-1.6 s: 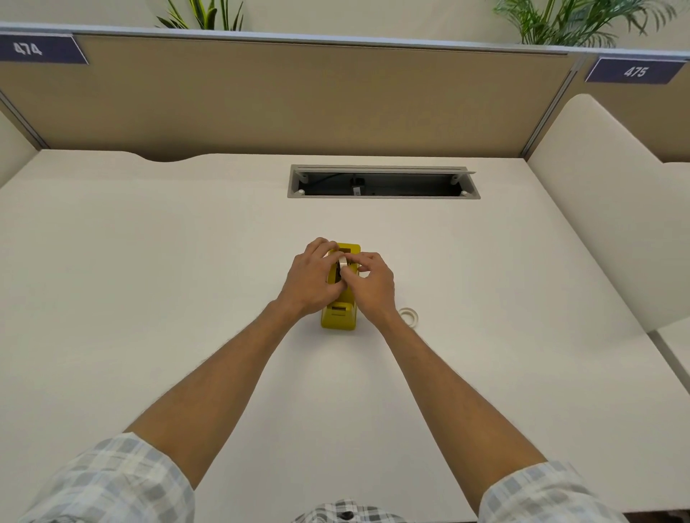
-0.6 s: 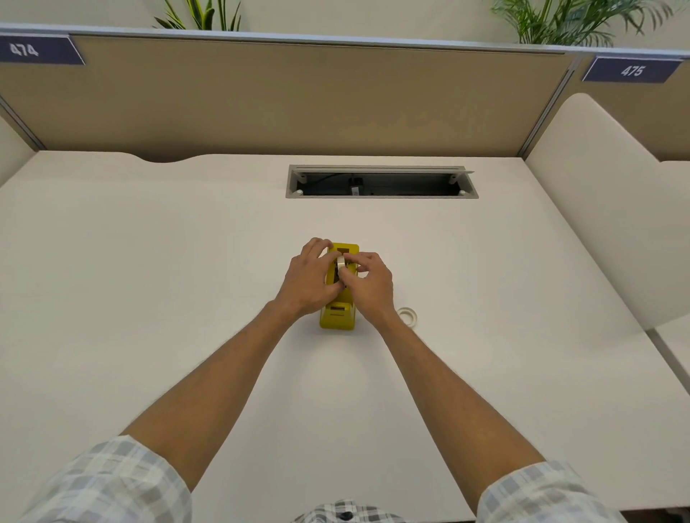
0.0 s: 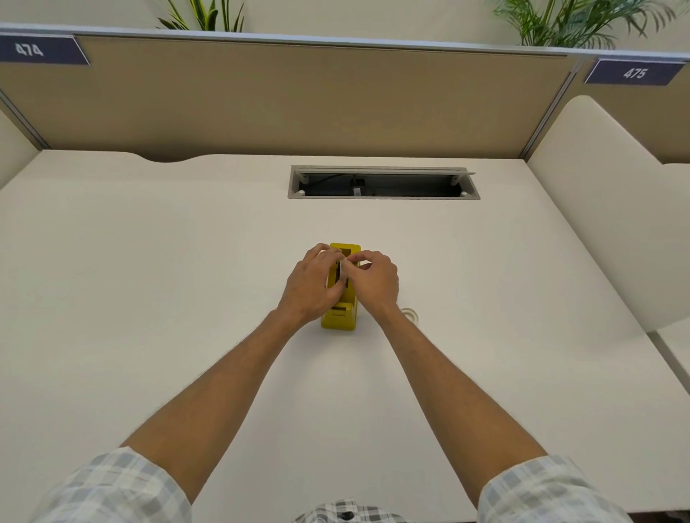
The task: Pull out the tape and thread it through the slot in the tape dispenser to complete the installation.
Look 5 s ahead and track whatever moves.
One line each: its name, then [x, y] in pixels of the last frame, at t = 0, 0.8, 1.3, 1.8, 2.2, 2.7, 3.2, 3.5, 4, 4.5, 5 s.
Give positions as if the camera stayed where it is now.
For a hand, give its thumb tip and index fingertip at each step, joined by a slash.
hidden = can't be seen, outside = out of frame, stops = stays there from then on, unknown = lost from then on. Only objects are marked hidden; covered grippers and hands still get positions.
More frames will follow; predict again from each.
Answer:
right hand: [344, 262]/[346, 262] [343, 261]/[347, 261] [342, 264]/[337, 265] [342, 264]/[341, 264] [348, 271]/[349, 273] [348, 275]/[350, 276] [350, 275]/[347, 266] [347, 270]/[345, 265] [346, 262]/[342, 259] [351, 269]/[350, 270] [350, 264]/[350, 266]

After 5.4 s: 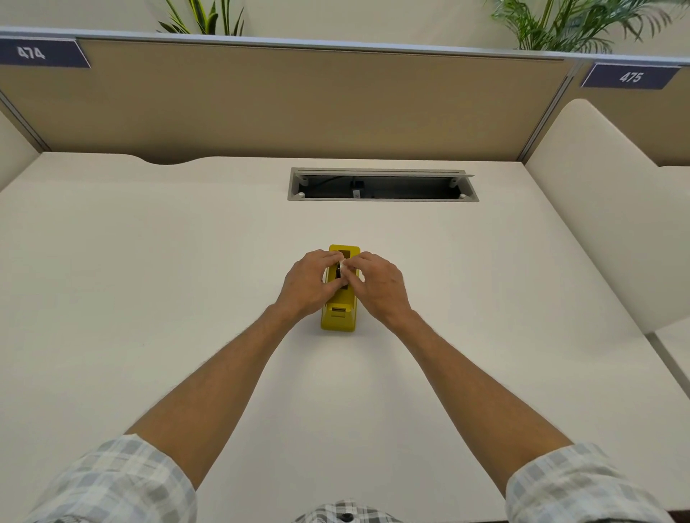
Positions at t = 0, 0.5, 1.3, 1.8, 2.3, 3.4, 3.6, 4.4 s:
right hand: [346, 267]/[343, 268] [350, 265]/[348, 265] [349, 260]/[346, 262] [348, 260]/[347, 256] [345, 264]/[345, 261] [352, 288]/[351, 289] [350, 275]/[353, 278] [353, 291]/[353, 292]

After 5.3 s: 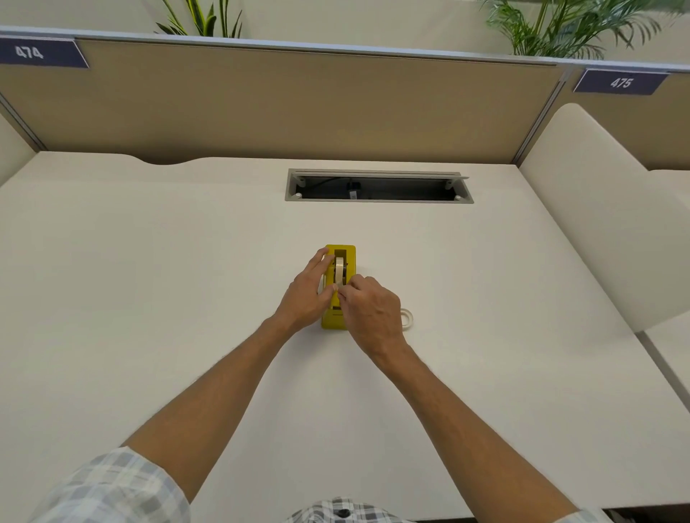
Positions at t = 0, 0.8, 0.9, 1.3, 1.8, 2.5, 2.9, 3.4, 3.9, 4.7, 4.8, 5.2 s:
left hand: [338, 282]/[331, 252] [337, 310]/[337, 298] [338, 310]/[337, 301] [336, 310]/[336, 300] [337, 310]/[335, 304] [336, 312]/[334, 305] [335, 312]/[334, 302] [335, 313]/[334, 302] [333, 315]/[335, 302] [330, 315]/[333, 300] [333, 315]/[333, 300] [338, 312]/[333, 299]
right hand: [350, 301]/[347, 305] [349, 308]/[349, 312] [347, 309]/[349, 312] [347, 311]/[348, 315] [351, 319]/[349, 322] [351, 319]/[350, 324] [347, 323]/[348, 326] [347, 323]/[349, 327] [345, 324]/[346, 325] [342, 325]/[345, 321] [342, 331]/[343, 318] [340, 350]/[344, 321]

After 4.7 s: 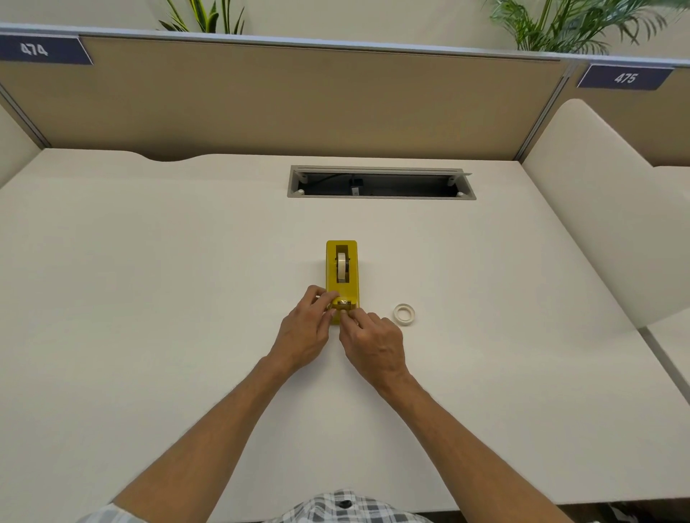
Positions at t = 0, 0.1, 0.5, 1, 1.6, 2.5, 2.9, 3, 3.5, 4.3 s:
right hand: [345, 320]/[347, 316] [344, 326]/[345, 313] [342, 345]/[347, 316] [345, 334]/[348, 329] [349, 308]/[354, 295] [342, 268]/[350, 257] [343, 265]/[351, 281] [343, 267]/[351, 281] [340, 267]/[350, 279] [340, 311]/[345, 290]

